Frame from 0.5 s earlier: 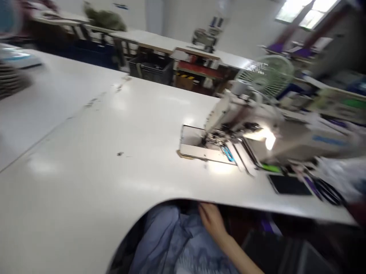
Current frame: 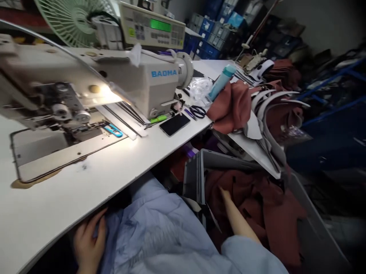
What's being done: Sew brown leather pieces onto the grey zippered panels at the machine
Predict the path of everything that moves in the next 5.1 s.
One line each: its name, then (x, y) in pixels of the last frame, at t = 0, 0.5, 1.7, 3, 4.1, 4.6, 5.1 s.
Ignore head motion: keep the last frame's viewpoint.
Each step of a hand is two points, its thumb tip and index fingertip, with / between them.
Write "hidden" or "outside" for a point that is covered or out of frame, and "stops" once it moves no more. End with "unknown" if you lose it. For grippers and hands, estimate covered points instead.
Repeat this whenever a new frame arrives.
left hand: (102, 221)/(104, 211) (145, 204)/(151, 195) outside unknown

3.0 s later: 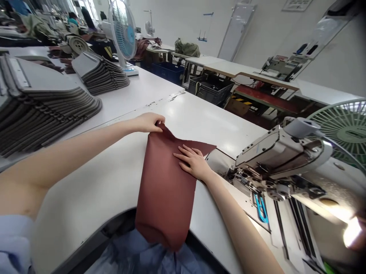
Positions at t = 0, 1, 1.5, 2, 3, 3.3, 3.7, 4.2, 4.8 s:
brown leather piece: (167, 183) (165, 155) (160, 163) (158, 163) (156, 180) (157, 215) (179, 237) (189, 226) (187, 227)
grey zippered panel: (24, 76) (24, 76) (24, 76) (24, 76) (9, 95) (148, 146) (196, 161) (207, 158) (210, 161)
left hand: (162, 129)/(160, 128) (143, 165)/(154, 176) (118, 195)/(131, 199) (110, 202)/(123, 202) (70, 76)/(59, 78) (170, 125)/(183, 118) (213, 191)/(215, 189) (209, 191)/(220, 191) (211, 192)/(222, 189)
right hand: (180, 162)/(175, 154) (185, 155)/(183, 147) (185, 155)/(183, 148) (201, 162)/(192, 149) (193, 164)/(188, 153) (192, 182)/(188, 169) (211, 213)/(200, 198) (213, 218)/(203, 201) (215, 220)/(204, 202)

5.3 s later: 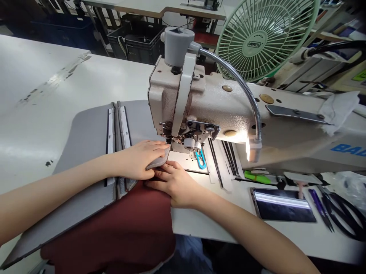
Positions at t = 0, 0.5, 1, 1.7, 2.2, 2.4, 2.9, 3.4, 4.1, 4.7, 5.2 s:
brown leather piece: (123, 232) (124, 225) (127, 226) (131, 226) (123, 228) (124, 231) (118, 227) (106, 225) (108, 204) (119, 204) (118, 204)
grey zippered panel: (112, 146) (113, 145) (116, 144) (118, 140) (118, 138) (117, 136) (124, 136) (115, 128) (121, 133) (123, 134) (120, 132)
left hand: (152, 170)/(162, 160) (151, 169)/(162, 163) (155, 164)/(162, 161) (148, 161)/(164, 156) (161, 152)/(164, 154) (164, 150)/(166, 151) (126, 166)/(147, 150) (150, 167)/(158, 158) (158, 162)/(164, 152) (153, 167)/(166, 154) (151, 167)/(167, 157)
right hand: (160, 193)/(145, 184) (161, 194)/(145, 184) (161, 189)/(148, 178) (173, 198)/(154, 175) (164, 181)/(154, 166) (162, 177)/(155, 164) (164, 198)/(149, 177) (157, 195)/(148, 176) (153, 184)/(150, 171) (147, 211)/(140, 196) (147, 212)/(141, 196)

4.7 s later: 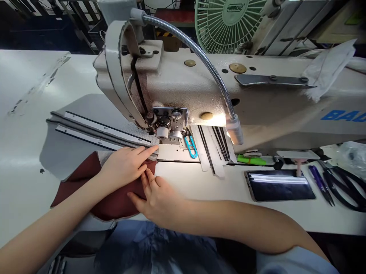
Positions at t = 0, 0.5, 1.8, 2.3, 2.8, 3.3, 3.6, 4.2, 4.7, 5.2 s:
brown leather piece: (109, 199) (108, 200) (110, 200) (114, 186) (114, 184) (114, 185) (114, 186) (115, 174) (103, 158) (136, 162)
grey zippered panel: (97, 131) (94, 129) (92, 129) (87, 123) (89, 121) (90, 122) (88, 123) (88, 119) (88, 118) (86, 115)
left hand: (142, 161)/(155, 147) (140, 162)/(156, 150) (140, 163)/(153, 150) (145, 148)/(155, 140) (146, 151)/(154, 141) (146, 150)/(152, 144) (146, 151)/(156, 146) (147, 142)/(154, 141) (151, 143)/(153, 146) (125, 156)/(138, 153)
right hand: (140, 204)/(131, 190) (139, 204)/(132, 190) (139, 205)/(134, 189) (147, 190)/(136, 179) (148, 183)/(139, 172) (148, 182)/(140, 171) (148, 182)/(138, 171) (151, 172)/(139, 163) (153, 167)/(147, 163) (140, 188)/(132, 178)

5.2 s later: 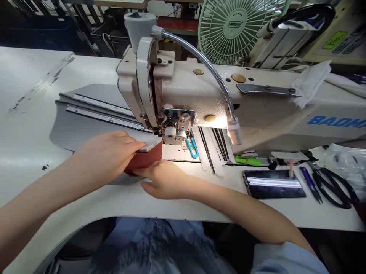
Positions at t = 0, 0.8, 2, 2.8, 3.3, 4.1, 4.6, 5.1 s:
brown leather piece: (142, 160) (110, 149) (117, 125) (117, 121) (116, 122) outside outside (8, 268)
grey zippered panel: (98, 114) (92, 102) (101, 90) (98, 90) (99, 90) (78, 146) (81, 143) (84, 147)
left hand: (133, 154)/(144, 151) (146, 158)/(156, 153) (151, 138)/(157, 142) (151, 132)/(155, 135) (152, 133)/(155, 136) outside/(5, 210) unknown
right hand: (145, 186)/(137, 176) (143, 185)/(143, 168) (145, 163)/(147, 146) (146, 159)/(147, 144) (148, 156)/(144, 145) (145, 159)/(131, 148) (134, 162)/(134, 160) (147, 164)/(147, 167)

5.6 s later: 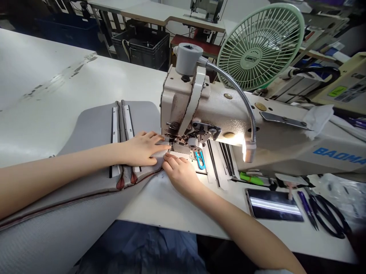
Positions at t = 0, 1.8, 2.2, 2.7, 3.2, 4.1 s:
brown leather piece: (57, 240) (58, 233) (86, 222) (82, 224) (64, 236) (59, 234)
white plastic strip with black edge: hidden (153, 230) (154, 221) (155, 225) (157, 232) (157, 234)
right hand: (167, 166)/(165, 166) (162, 183)/(158, 174) (162, 180)/(159, 172) (165, 192)/(161, 186) outside/(157, 246) (165, 183)/(162, 181)

